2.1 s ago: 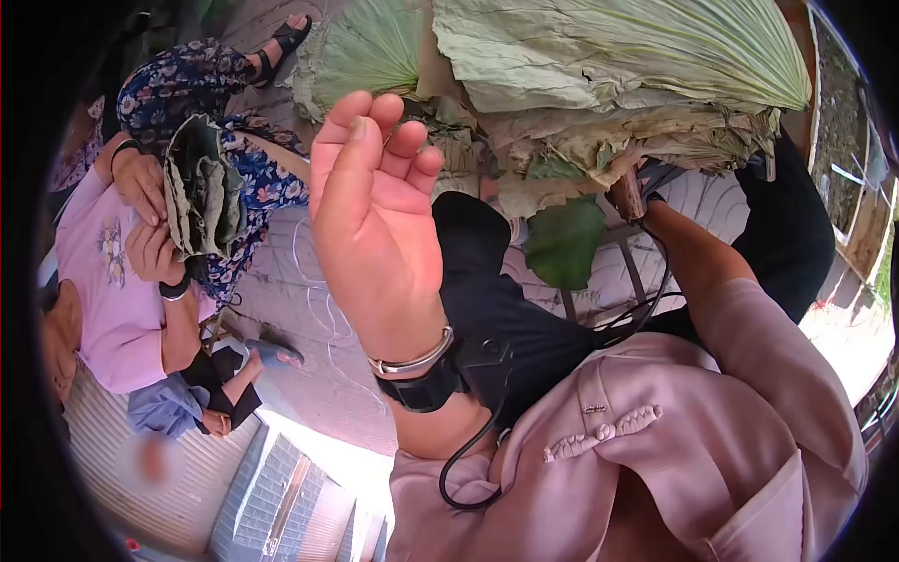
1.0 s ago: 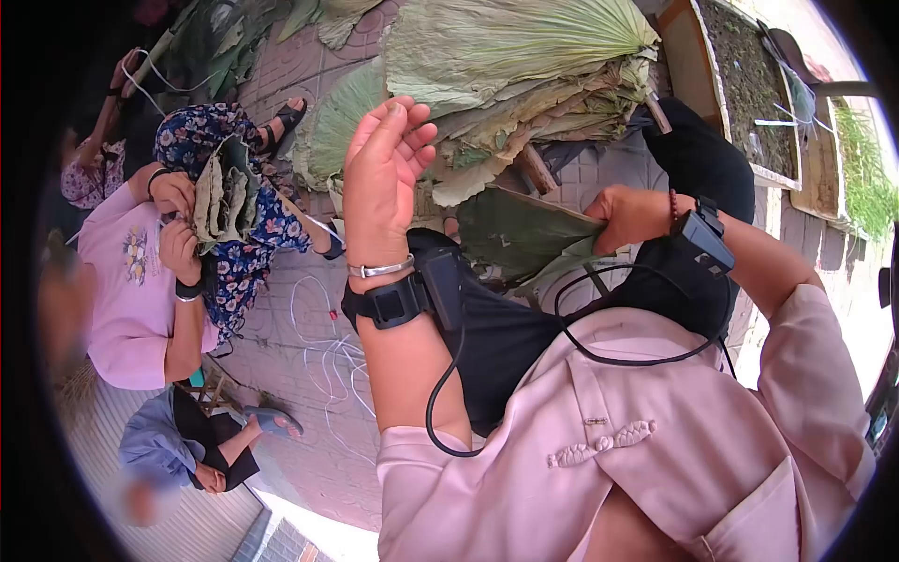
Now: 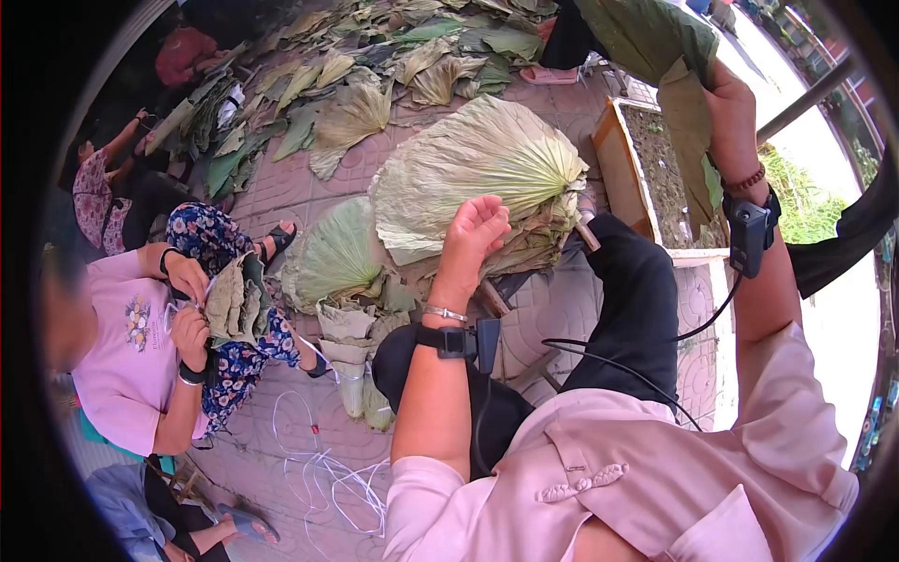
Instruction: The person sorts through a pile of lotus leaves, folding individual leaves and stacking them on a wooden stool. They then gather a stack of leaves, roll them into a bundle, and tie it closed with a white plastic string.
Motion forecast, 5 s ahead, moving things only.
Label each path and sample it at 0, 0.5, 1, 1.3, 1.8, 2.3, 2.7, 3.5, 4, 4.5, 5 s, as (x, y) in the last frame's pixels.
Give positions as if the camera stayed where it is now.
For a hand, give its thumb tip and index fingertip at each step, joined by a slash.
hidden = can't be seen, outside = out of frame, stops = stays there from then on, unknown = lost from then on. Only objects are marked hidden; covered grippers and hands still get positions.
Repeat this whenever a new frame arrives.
large green lotus leaf with wrinkled pale underside: (646, 31) (402, 79) (518, 70) (492, 127) (407, 185) stops
small pale folded lotus leaf: (691, 140) (573, 175) (446, 229) (408, 223) (415, 212) (458, 210) (472, 163) (612, 40) (500, 160) stops
left hand: (498, 210)/(499, 204) (461, 197)/(488, 183) (369, 208)/(392, 187) (331, 223)/(347, 199) (365, 219)/(359, 194) (463, 244)/(467, 211) (467, 231)/(478, 197) (475, 228)/(465, 206) (477, 235)/(465, 219) unknown
right hand: (679, 71)/(680, 54) (572, 88)/(550, 68) (555, 98)/(530, 67) (510, 177)/(489, 167) (489, 146)/(492, 152) (435, 211)/(457, 175) (483, 128)/(485, 128) (606, 45)/(602, 44) (502, 193)/(505, 184) (560, 195)/(553, 182) (555, 193)/(544, 182)

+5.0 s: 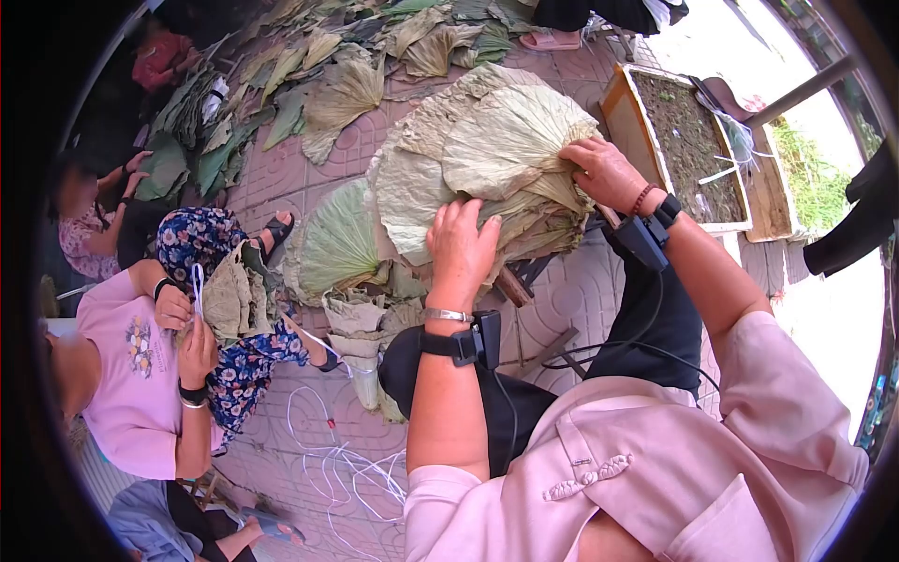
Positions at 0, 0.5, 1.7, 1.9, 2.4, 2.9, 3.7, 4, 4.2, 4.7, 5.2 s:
small pale folded lotus leaf: (513, 140) (513, 139) (503, 143) (505, 141) (509, 140) (511, 145) (505, 167) stops
left hand: (495, 220)/(478, 205) (496, 221)/(479, 205) (496, 224)/(481, 211) (496, 224)/(482, 211) (498, 223)/(483, 209) (497, 224)/(481, 211) (495, 219)/(469, 196) (498, 228)/(476, 209) (498, 224)/(479, 212) (490, 245)/(471, 232) (436, 309)/(413, 287)
right hand: (577, 170)/(565, 158) (576, 170)/(566, 161) (571, 155)/(570, 151) (567, 148)/(581, 143) (568, 156)/(576, 157) (569, 163)/(573, 162) (560, 167)/(561, 136) (513, 201)/(511, 164) (511, 204)/(508, 166) (511, 204)/(509, 166) (496, 364)/(492, 356)

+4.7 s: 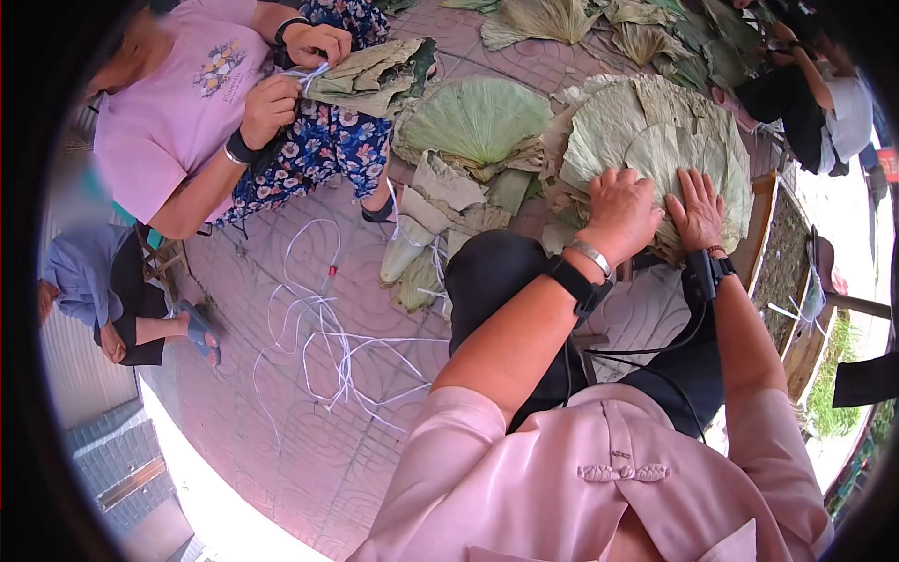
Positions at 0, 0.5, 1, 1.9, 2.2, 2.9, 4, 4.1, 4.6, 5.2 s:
light green fan-shaped lotus leaf: (511, 190) (511, 190) (511, 190) (511, 190) (531, 212) (559, 304) (719, 159) (724, 151) (721, 137) (697, 188)
left hand: (657, 213)/(647, 191) (619, 220)/(606, 189) (613, 260)/(604, 209) (598, 256)/(586, 209) (602, 273)/(589, 220) (566, 247)/(552, 220) (677, 145)/(675, 123) (679, 146)/(674, 120) (681, 150)/(671, 116) (663, 199)/(627, 134)
right hand: (668, 199)/(683, 171) (574, 313)/(570, 305) (537, 238)/(531, 240) (537, 220)/(537, 221) (545, 258)/(546, 258) (592, 319)/(595, 312) (753, 300)/(755, 289) (748, 294)/(755, 280) (725, 195)/(732, 167) (731, 212)/(706, 195)

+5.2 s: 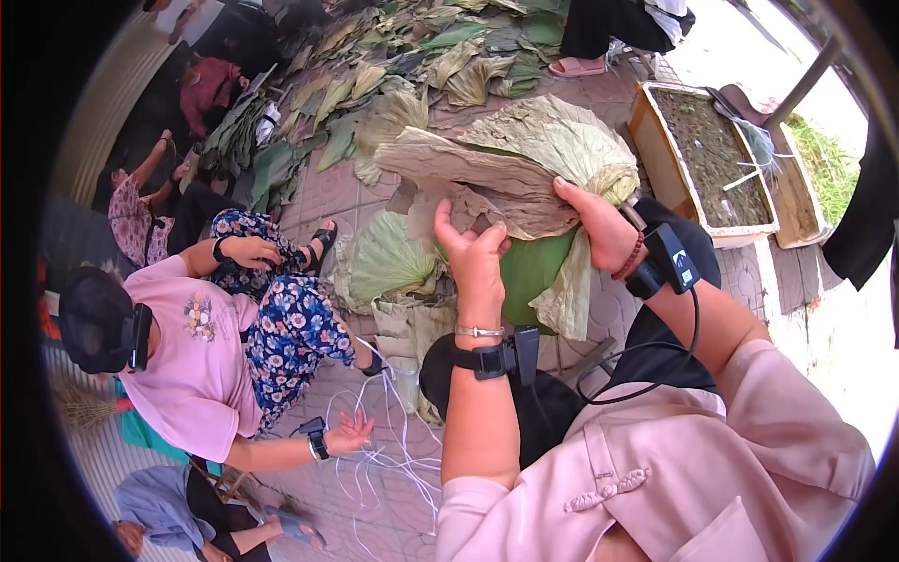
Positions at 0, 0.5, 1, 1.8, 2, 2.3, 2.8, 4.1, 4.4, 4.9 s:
light green fan-shaped lotus leaf: (499, 204) (521, 207) (542, 188) (530, 157) (493, 201) (504, 157) (505, 146) (522, 167) (531, 164) (542, 167)
left hand: (501, 226)/(449, 203) (526, 238)/(507, 219) (521, 242)/(508, 233) (509, 219)/(549, 200) (484, 212)/(515, 187) (490, 163)/(499, 145) (490, 157)/(496, 137) (504, 191)/(506, 192) (488, 183)/(442, 182) (567, 229)/(538, 201)
right hand: (555, 184)/(533, 190) (581, 173)/(563, 172) (607, 148)/(595, 141) (593, 237)/(577, 210) (582, 260)/(558, 242) (608, 133)/(584, 112) (593, 122)/(573, 108) (551, 198)/(541, 175) stops

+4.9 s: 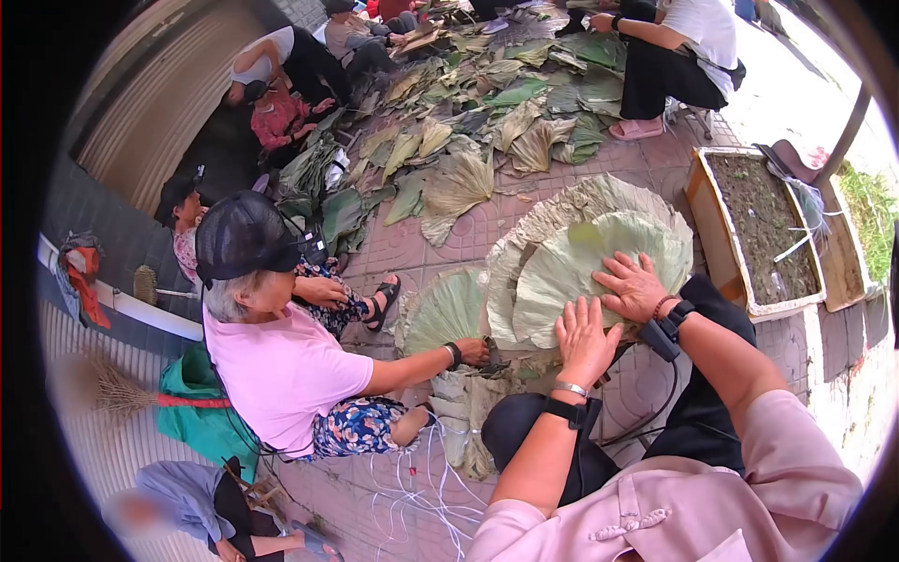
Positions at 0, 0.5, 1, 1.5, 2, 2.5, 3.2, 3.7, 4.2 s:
left hand: (617, 328)/(592, 298) (616, 345)/(597, 294) (612, 344)/(596, 291) (614, 347)/(598, 294) (616, 342)/(595, 288) stops
right hand: (606, 301)/(599, 275) (655, 287)/(659, 268) (662, 297)/(649, 305) (662, 290)/(649, 299) (672, 270)/(648, 281) (664, 286)/(654, 296) (663, 279)/(658, 288) (665, 283)/(658, 294) (668, 276)/(669, 300)

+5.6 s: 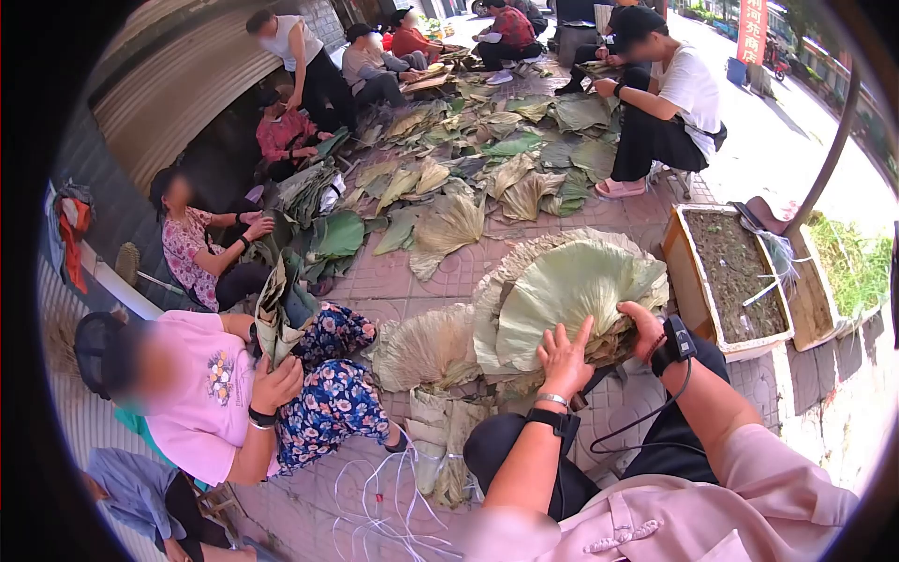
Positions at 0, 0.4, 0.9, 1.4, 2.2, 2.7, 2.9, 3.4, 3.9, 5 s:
light green fan-shaped lotus leaf: (576, 292) (566, 293) (549, 271) (508, 218) (411, 233) (427, 326) stops
stack of dried lotus leaves: (569, 302) (565, 307) (555, 293) (522, 241) (419, 261) (439, 335) stops
wooden stool with woven seat: (601, 377) (601, 377) (601, 377) (601, 377) (601, 377) (601, 377) (601, 377) (601, 377) (578, 328) (572, 321)
left hand: (587, 368)/(588, 316) (589, 364)/(584, 313) (586, 340)/(552, 298) (524, 338)/(463, 319) (468, 370)/(427, 355) (474, 381)/(437, 363) (477, 377)/(443, 359) (494, 362)/(471, 346) (559, 367)/(524, 355) (545, 374)/(519, 360)
right hand: (619, 304)/(608, 309) (622, 304)/(611, 305) (616, 273)/(604, 274) (574, 208)/(559, 214) (429, 246)/(426, 251) (460, 362)/(465, 366) (453, 354)/(456, 357) (530, 294)/(524, 297) (643, 337)/(652, 331) (634, 345)/(634, 355)

